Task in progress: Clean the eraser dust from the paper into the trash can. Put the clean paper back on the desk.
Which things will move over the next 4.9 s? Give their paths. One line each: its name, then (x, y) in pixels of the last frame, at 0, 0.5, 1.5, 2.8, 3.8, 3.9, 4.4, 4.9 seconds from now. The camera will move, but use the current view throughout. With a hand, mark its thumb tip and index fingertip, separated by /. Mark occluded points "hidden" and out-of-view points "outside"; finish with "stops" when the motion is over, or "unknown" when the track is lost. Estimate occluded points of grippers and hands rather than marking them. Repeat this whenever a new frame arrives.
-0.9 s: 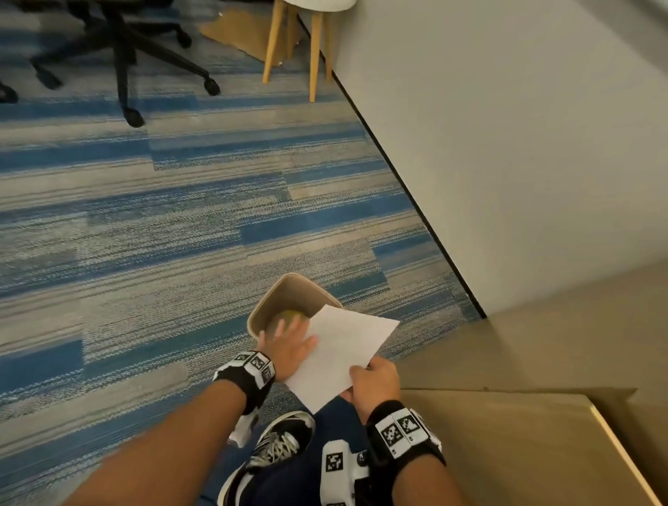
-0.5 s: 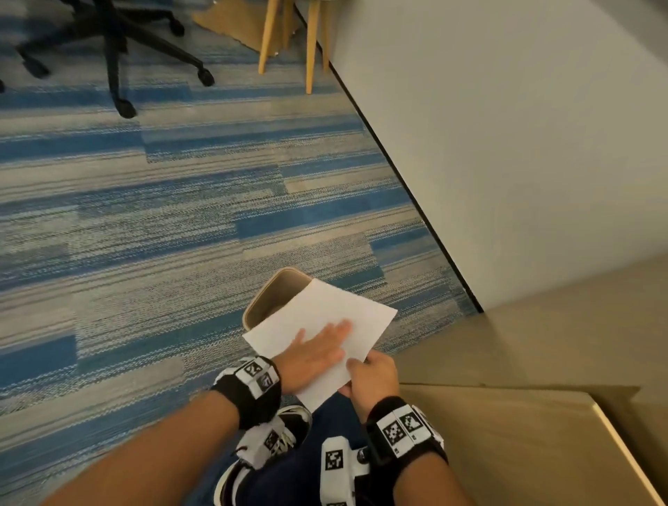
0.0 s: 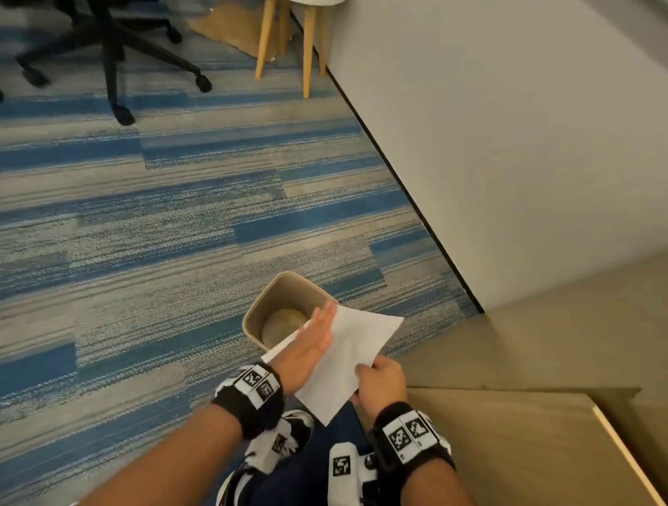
white sheet of paper: (339, 357) (340, 372) (343, 356) (412, 398) hidden hidden outside outside
left hand: (332, 336)/(333, 312) (313, 351)/(302, 332) (293, 344)/(292, 349) (301, 305)/(306, 317) outside outside outside outside
right hand: (357, 371)/(346, 373) (372, 358)/(370, 381) (387, 370)/(374, 377) outside/(526, 499) unknown

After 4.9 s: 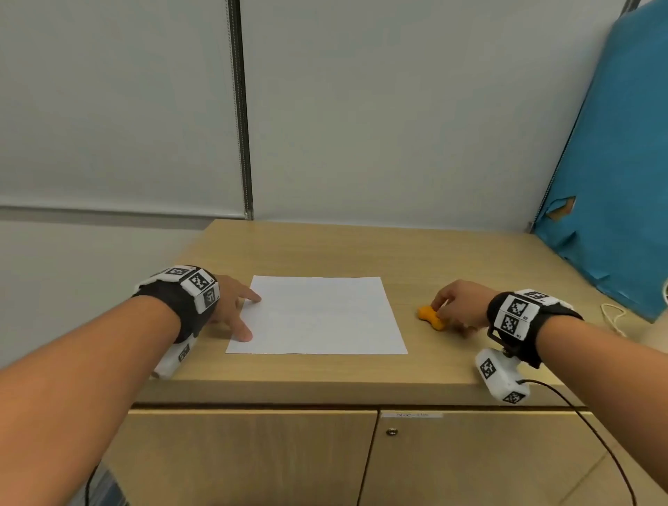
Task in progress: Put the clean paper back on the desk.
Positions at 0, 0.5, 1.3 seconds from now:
small orange eraser: (431, 316) (395, 308) (395, 309)
left hand: (254, 336)/(257, 296) (251, 337)/(257, 297) (241, 332)/(250, 302)
right hand: (438, 314)/(436, 313) (396, 322)/(400, 311) (395, 321)/(402, 312)

